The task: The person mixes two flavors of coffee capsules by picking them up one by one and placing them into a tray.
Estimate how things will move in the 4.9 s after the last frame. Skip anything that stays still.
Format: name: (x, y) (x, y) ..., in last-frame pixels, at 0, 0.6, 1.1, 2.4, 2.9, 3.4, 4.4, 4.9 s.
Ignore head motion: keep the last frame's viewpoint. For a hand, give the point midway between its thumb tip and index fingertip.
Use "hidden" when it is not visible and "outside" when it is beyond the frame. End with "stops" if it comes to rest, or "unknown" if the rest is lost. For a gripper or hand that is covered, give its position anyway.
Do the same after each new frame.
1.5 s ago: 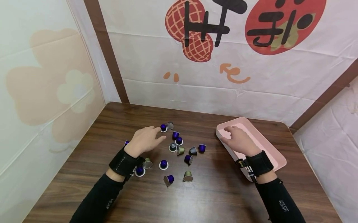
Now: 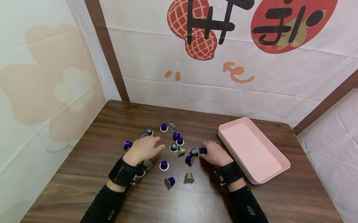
dark blue coffee capsule: (203, 151) (212, 144) (235, 138) (243, 140) (232, 142) stops
right hand: (193, 151) (202, 143) (225, 140) (233, 141) (232, 137) (211, 137) (186, 153) (190, 151)

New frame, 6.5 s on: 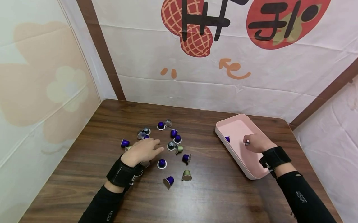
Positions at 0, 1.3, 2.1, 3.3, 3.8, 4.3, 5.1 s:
dark blue coffee capsule: (186, 159) (186, 159) (184, 160) (197, 147) (216, 137) (239, 133) (237, 131)
right hand: (237, 145) (202, 140) (175, 160) (190, 150) (208, 140) (231, 136) (234, 135)

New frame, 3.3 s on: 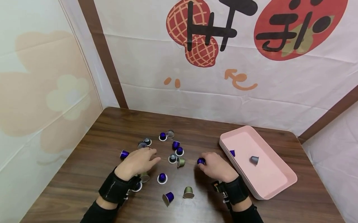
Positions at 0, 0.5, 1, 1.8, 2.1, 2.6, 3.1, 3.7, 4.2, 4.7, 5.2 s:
dark blue coffee capsule: (201, 162) (221, 153) (246, 150) stops
olive green coffee capsule: (189, 193) (189, 193) (189, 193) (189, 193) (189, 193) (189, 193) (189, 193) (189, 193) (187, 187) (194, 177) (222, 161)
right hand: (193, 163) (212, 153) (237, 149) (240, 148) (235, 145) (222, 146) (194, 168) (179, 187) (176, 189) (184, 177) (210, 161)

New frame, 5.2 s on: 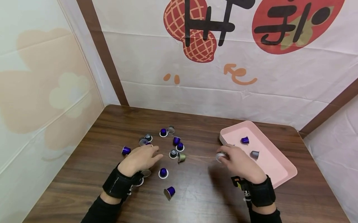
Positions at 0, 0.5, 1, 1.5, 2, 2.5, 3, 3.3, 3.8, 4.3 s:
olive green coffee capsule: (221, 156) (246, 153) (250, 158) (248, 160) (248, 161) (248, 163) stops
dark blue coffee capsule: (169, 193) (169, 193) (169, 193) (169, 193) (169, 193) (169, 193) (169, 193) (169, 193) (170, 193) (176, 188)
right hand: (209, 156) (234, 153) (238, 159) (238, 161) (237, 158) (219, 159) (179, 182) (166, 189) (162, 195) (168, 189)

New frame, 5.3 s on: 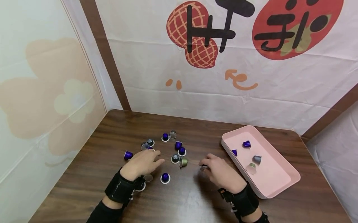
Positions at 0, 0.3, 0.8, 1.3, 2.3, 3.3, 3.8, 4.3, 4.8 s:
dark blue coffee capsule: (204, 168) (224, 163) (249, 156) (250, 156) (241, 154) stops
olive green coffee capsule: (183, 162) (183, 162) (183, 162) (183, 162) (183, 162) (183, 162) (182, 164) (184, 168) (198, 159)
right hand: (194, 168) (214, 163) (236, 157) (239, 156) (232, 153) (183, 164) (174, 163) (175, 167) (188, 160)

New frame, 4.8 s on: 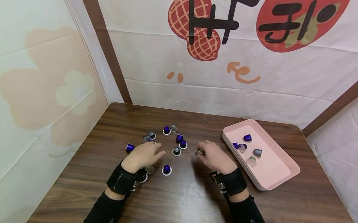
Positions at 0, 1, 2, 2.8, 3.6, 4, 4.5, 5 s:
olive green coffee capsule: (199, 153) (244, 149) (269, 153) (269, 161) stops
right hand: (189, 153) (233, 148) (259, 152) (262, 154) (237, 145) (215, 147) (185, 156) (160, 165)

